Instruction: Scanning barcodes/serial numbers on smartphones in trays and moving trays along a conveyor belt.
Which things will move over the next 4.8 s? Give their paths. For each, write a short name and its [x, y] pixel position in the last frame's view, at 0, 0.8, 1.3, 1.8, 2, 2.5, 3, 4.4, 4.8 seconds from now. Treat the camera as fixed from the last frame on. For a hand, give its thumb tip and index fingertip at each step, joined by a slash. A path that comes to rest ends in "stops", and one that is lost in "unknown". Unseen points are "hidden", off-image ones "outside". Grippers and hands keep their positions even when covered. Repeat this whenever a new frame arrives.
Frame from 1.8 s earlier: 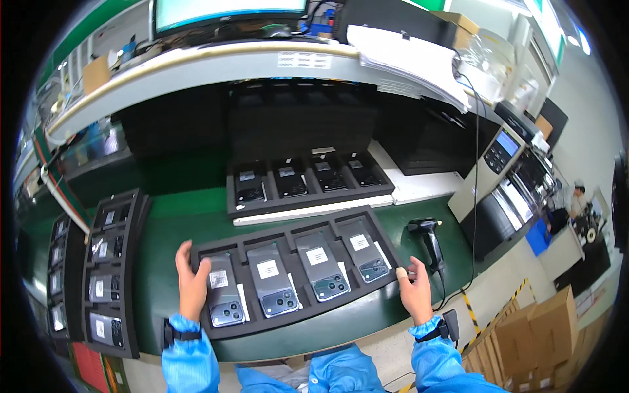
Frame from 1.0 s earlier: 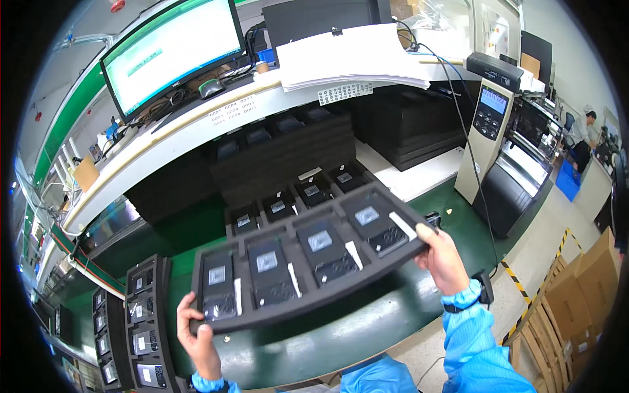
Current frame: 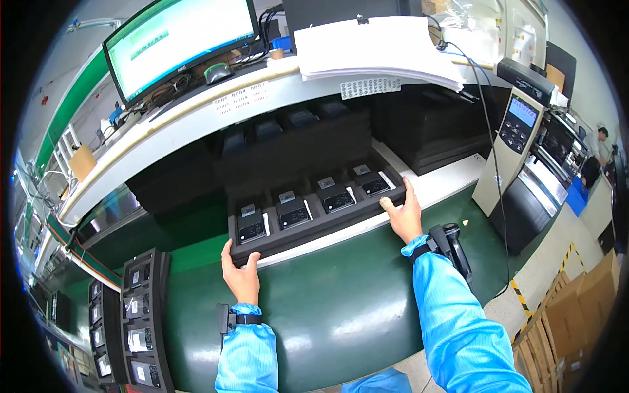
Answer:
stacked black foam trays of phones: [143, 322] [143, 322] [143, 322] [143, 323] [144, 320] [145, 319] [172, 352] [276, 331] [283, 326]
smartphone in plastic sleeve: [140, 275] [140, 275] [140, 275] [144, 271] [146, 269] [147, 269] [163, 296] [342, 335] [345, 328]
smartphone in plastic sleeve: [137, 306] [137, 306] [137, 306] [142, 302] [142, 300] [142, 299] [164, 332] [289, 349] [292, 345]
smartphone in plastic sleeve: [140, 339] [140, 339] [140, 339] [145, 337] [144, 334] [142, 332] [172, 369] [244, 348] [248, 344]
left hand: [253, 255]/[231, 242] [254, 260]/[233, 241] [231, 318]/[224, 309] [180, 381]/[154, 390] [173, 377]/[152, 387] [154, 381]/[152, 380] outside [194, 377]/[193, 370] [218, 380]/[198, 364]
right hand: [380, 201]/[406, 178] [390, 203]/[407, 186] [399, 190]/[410, 178] [394, 194]/[410, 180] [395, 199]/[412, 183] [400, 198]/[412, 182] [406, 196]/[418, 181] [386, 333]/[392, 321] [394, 301]/[384, 306]

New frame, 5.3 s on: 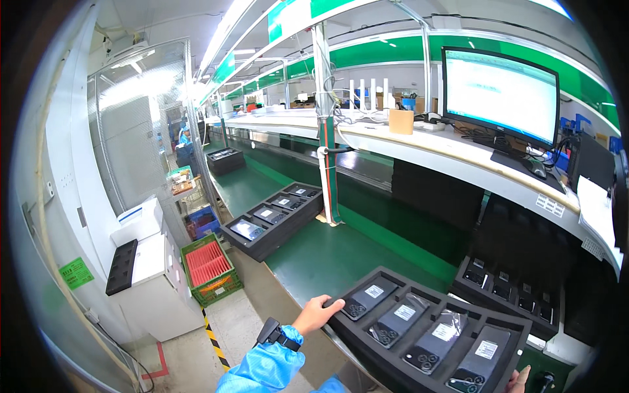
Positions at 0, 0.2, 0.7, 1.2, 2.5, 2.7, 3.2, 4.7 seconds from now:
black handheld barcode scanner: [544, 381] [544, 381] [541, 384] [531, 383] [533, 377] [532, 375] [531, 369] [532, 368]
smartphone in plastic sleeve: [437, 341] [442, 348] [442, 359] stops
smartphone in plastic sleeve: [398, 320] [406, 328] [415, 313] stops
left hand: [342, 300]/[334, 303] [363, 295]/[353, 288] [482, 341]/[487, 331] [493, 350]/[499, 344] [501, 349]/[505, 338] [500, 348]/[502, 338] [498, 353]/[497, 344] [503, 341]/[501, 335]
right hand: [524, 366]/[500, 367] [508, 370]/[492, 374] [532, 391]/[549, 382] outside/[541, 377] [531, 385]/[550, 364] [527, 381]/[546, 370] [527, 373]/[548, 362] [528, 373]/[548, 362]

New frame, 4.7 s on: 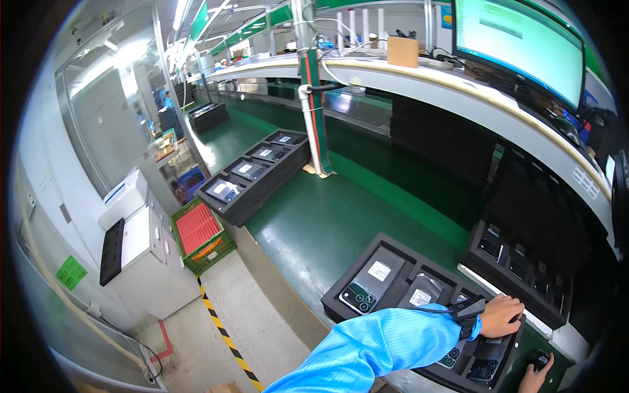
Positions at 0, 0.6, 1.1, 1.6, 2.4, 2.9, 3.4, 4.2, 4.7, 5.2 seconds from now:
black handheld barcode scanner: [538, 363] [535, 368] [535, 368] [535, 368] [535, 368] [535, 368] [523, 367] [542, 368] [537, 371] [536, 370]
smartphone in plastic sleeve: [451, 355] [451, 355] [451, 355] [451, 355] [451, 355] [451, 355] [451, 355] [451, 355] [452, 336] [454, 334]
left hand: [513, 326]/[512, 319] [511, 323]/[510, 315] [513, 321]/[512, 314] [521, 322]/[517, 317] [516, 322]/[514, 311] [498, 332]/[506, 321] [474, 307]/[474, 302] [480, 314]/[481, 307] [485, 304]/[484, 305] [487, 299]/[483, 302]
right hand: [532, 363]/[551, 354] [549, 366]/[563, 365] unknown

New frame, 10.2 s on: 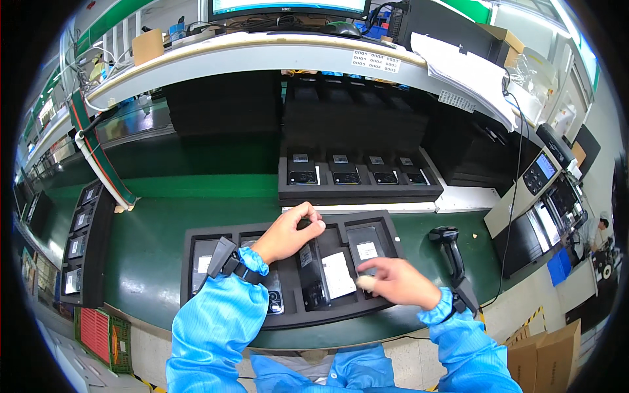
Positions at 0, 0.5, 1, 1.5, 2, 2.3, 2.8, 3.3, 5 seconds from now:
black handheld barcode scanner: [449, 248] [449, 248] [449, 248] [449, 248] [444, 244] [380, 261] [305, 291] [456, 248] [455, 244]
smartphone in plastic sleeve: [271, 295] [271, 295] [271, 295] [271, 295] [271, 295] [271, 295] [260, 286] [262, 286] [255, 287]
white printed label: [337, 274] [337, 274] [328, 283] [342, 283] [342, 283] [342, 283] hidden hidden hidden
left hand: [323, 224]/[314, 225] [321, 223]/[317, 224] [304, 207]/[302, 225] [322, 242]/[321, 233] [286, 234]/[280, 227] [270, 232]/[273, 235] [278, 235]/[278, 236] [286, 241]/[280, 239] [274, 230]/[259, 232]
right hand: [363, 282]/[362, 274] [389, 270]/[387, 260] [336, 276]/[333, 262] [420, 256]/[426, 242] [445, 259]/[450, 251] [395, 253]/[365, 254] [307, 302]/[300, 298] [449, 257]/[452, 245] [452, 244]/[454, 245]

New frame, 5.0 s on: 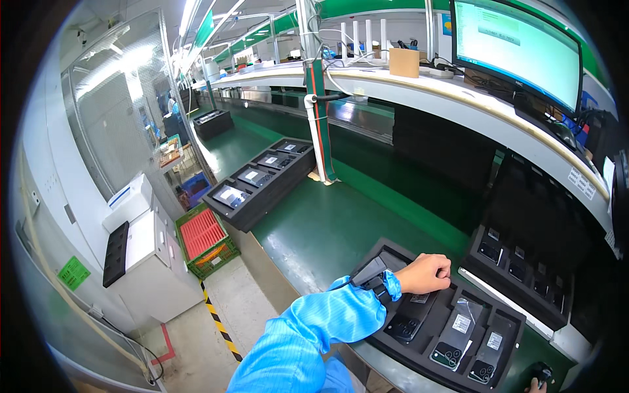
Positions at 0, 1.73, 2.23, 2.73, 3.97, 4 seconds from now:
left hand: [445, 281]/[434, 275] [445, 281]/[447, 272] [447, 279]/[448, 272] [444, 282]/[447, 276] [444, 282]/[450, 262] [444, 285]/[451, 262]
right hand: [536, 377]/[536, 379] [546, 373]/[558, 374] unknown

